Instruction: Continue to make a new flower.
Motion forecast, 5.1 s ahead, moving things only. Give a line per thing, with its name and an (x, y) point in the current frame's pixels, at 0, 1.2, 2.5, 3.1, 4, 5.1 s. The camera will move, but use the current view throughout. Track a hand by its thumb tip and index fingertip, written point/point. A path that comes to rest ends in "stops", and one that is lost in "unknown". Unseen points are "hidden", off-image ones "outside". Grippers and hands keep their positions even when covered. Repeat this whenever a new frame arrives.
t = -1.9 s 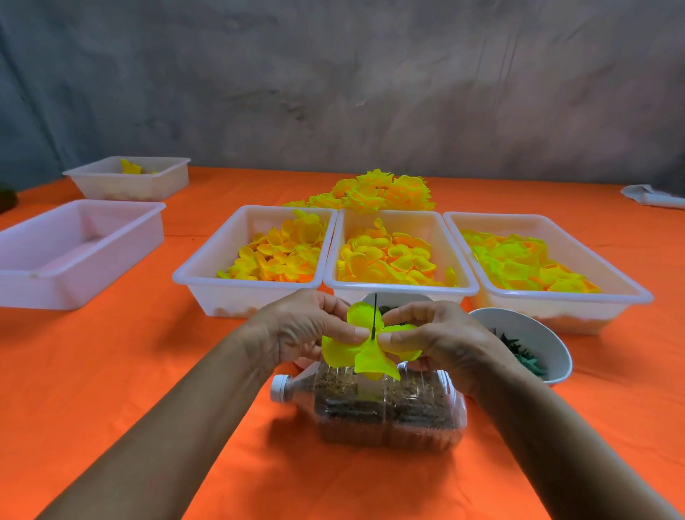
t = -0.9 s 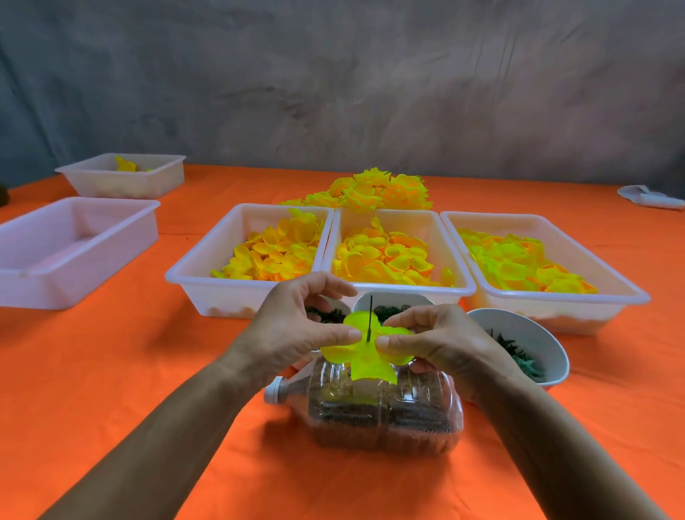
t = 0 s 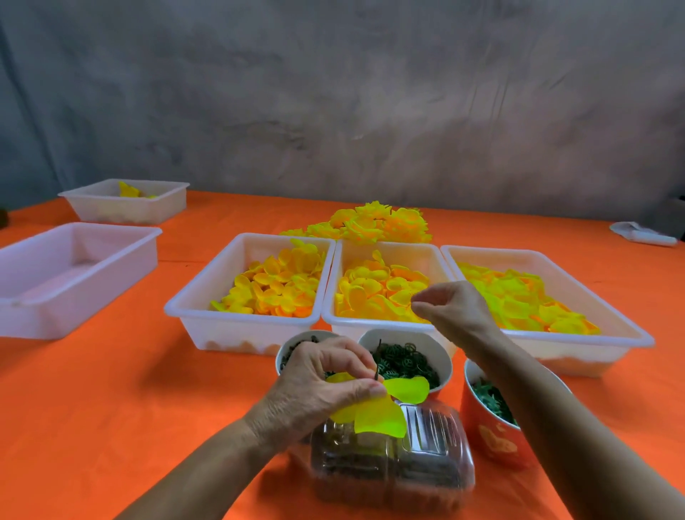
yellow rounded fabric petal piece: hidden (378, 293) (410, 299) (391, 313) (390, 338) (383, 348)
left hand: (386, 390)/(380, 389) (386, 387)/(376, 387) (362, 314)/(356, 293) (375, 317)/(379, 310) (367, 328)/(371, 310) (384, 335)/(374, 322)
right hand: (411, 305)/(409, 302) (390, 302)/(403, 308) (411, 314)/(411, 300) (395, 315)/(395, 308) (398, 345)/(388, 316) (380, 340)/(373, 319)

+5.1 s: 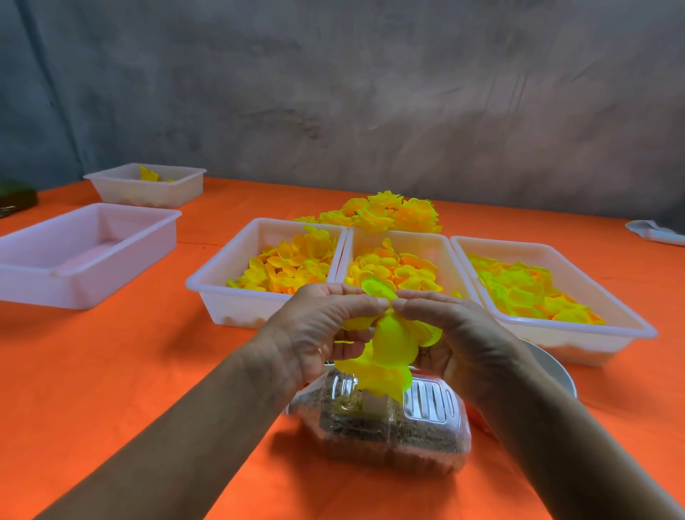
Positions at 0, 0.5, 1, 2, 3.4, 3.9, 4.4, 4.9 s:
yellow rounded fabric petal piece: (391, 322) (388, 322) (388, 329) (383, 356) (378, 370) (378, 377) stops
left hand: (392, 309)/(383, 299) (388, 318)/(379, 292) (385, 322)/(385, 309) (376, 341)/(374, 323) (371, 357)/(362, 330) (390, 358)/(388, 349) (383, 361)/(381, 362) (389, 361)/(376, 360)
right hand: (388, 313)/(382, 296) (393, 329)/(380, 301) (388, 329)/(384, 307) (382, 348)/(372, 324) (383, 361)/(382, 326) (381, 359)/(387, 350) (396, 335)/(397, 338) (501, 297)/(499, 315)

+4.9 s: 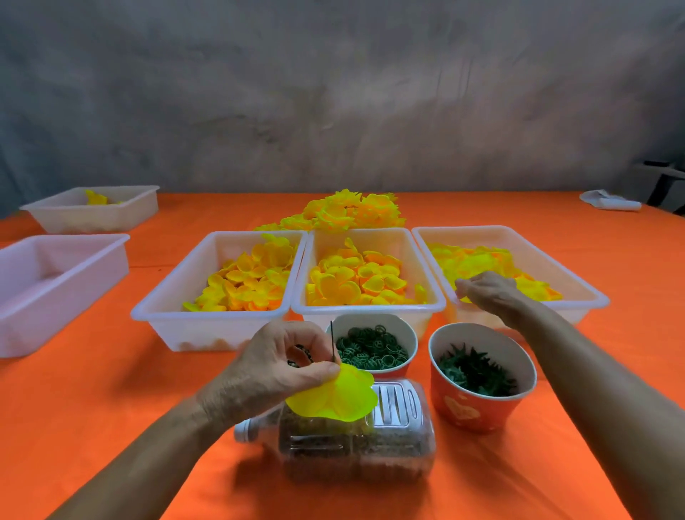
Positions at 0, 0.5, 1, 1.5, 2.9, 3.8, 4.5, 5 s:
yellow-green four-lobed petal piece: hidden hidden (497, 266) (474, 253) (362, 261) (327, 288) (330, 317) (331, 323)
left hand: (340, 372)/(329, 372) (338, 367)/(329, 368) (337, 368)/(330, 371) (340, 370)/(333, 369) (318, 274)/(314, 287) (326, 294)/(333, 282) (328, 317)/(337, 321) (329, 316)/(334, 317)
right hand: (460, 285)/(461, 303) (477, 294)/(475, 298) (491, 281)/(494, 277) (467, 270)/(497, 274) (358, 265)/(365, 259) (333, 297)/(336, 286) (327, 323)/(332, 318) (324, 324)/(324, 319)

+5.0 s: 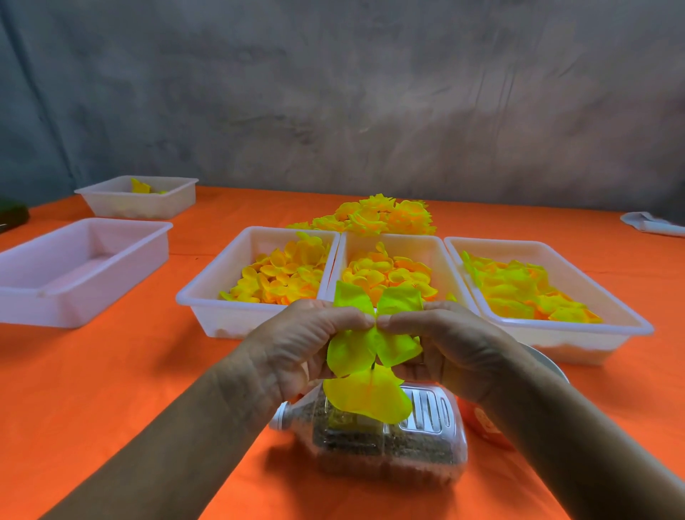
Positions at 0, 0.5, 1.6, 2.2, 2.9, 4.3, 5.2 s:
yellow-green four-lobed petal piece: (375, 325) (375, 329) (374, 363) (372, 375) (375, 385) stops
left hand: (373, 318)/(378, 319) (374, 329)/(379, 325) (365, 360)/(361, 344) (361, 371)/(357, 352) (386, 373)/(380, 365) (383, 371)/(374, 371) (384, 370)/(374, 371)
right hand: (369, 325)/(369, 320) (373, 339)/(372, 329) (373, 362)/(367, 355) (370, 370)/(389, 370) (386, 375)/(390, 364) (503, 306)/(495, 293) (507, 305)/(504, 308)

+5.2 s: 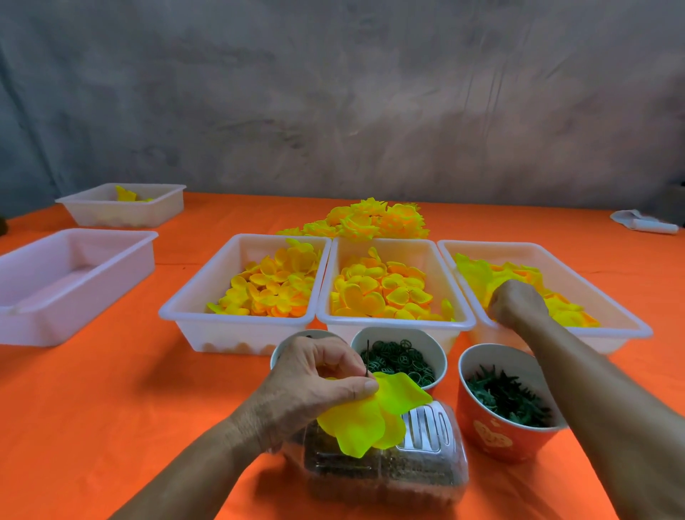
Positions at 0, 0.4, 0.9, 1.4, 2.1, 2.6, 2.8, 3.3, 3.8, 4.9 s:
yellow-green four-lobed petal piece: (371, 407) (372, 407) (373, 407) (372, 406) (377, 404) (375, 402) (375, 404) (373, 403) (370, 408) (367, 432)
yellow-green pointed petal piece: hidden hidden (514, 277) (512, 284) (488, 279) (490, 278) (505, 262) (471, 259) (412, 309) (383, 325)
left hand: (379, 387)/(367, 388) (378, 387)/(367, 387) (378, 388)/(365, 388) (375, 389)/(362, 389) (381, 391)/(370, 392) (384, 392)/(368, 388) (378, 391)/(367, 392) (378, 388)/(368, 386) (375, 388)/(369, 380) (366, 314)/(357, 312)
right hand: (503, 309)/(500, 313) (504, 292)/(504, 295) (509, 268)/(517, 285) (506, 288)/(520, 293) (490, 296)/(495, 266) (499, 276)/(500, 278) (514, 258)/(519, 259) (476, 254)/(470, 248) (417, 319)/(400, 296) (401, 332)/(380, 294)

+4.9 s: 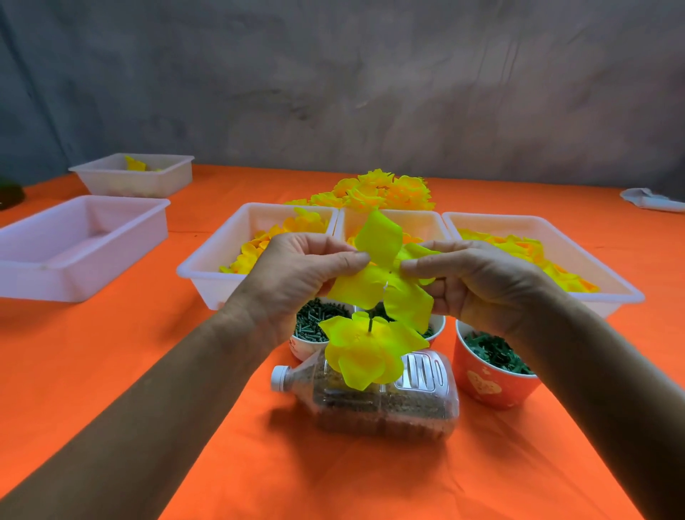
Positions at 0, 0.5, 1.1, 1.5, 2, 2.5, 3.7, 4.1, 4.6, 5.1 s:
yellow-green pointed petal piece: (386, 273) (367, 269) (369, 272) (369, 284) (370, 292) (370, 292) (371, 292) (372, 293) (372, 295) (373, 306)
left hand: (372, 260)/(363, 261) (365, 261)/(369, 261) (369, 263)/(368, 263) (364, 277)/(371, 282) (365, 291)/(372, 290) (372, 300)/(374, 291) (377, 293)/(373, 283) (374, 294)/(373, 284) (371, 289)/(371, 284) (369, 295)/(366, 283)
right hand: (403, 277)/(385, 250) (378, 274)/(362, 252) (380, 271)/(361, 253) (371, 286)/(364, 263) (371, 291)/(367, 271) (373, 295)/(371, 270) (369, 290)/(356, 272) (373, 294)/(361, 271) (370, 293)/(358, 275) (368, 303)/(366, 266)

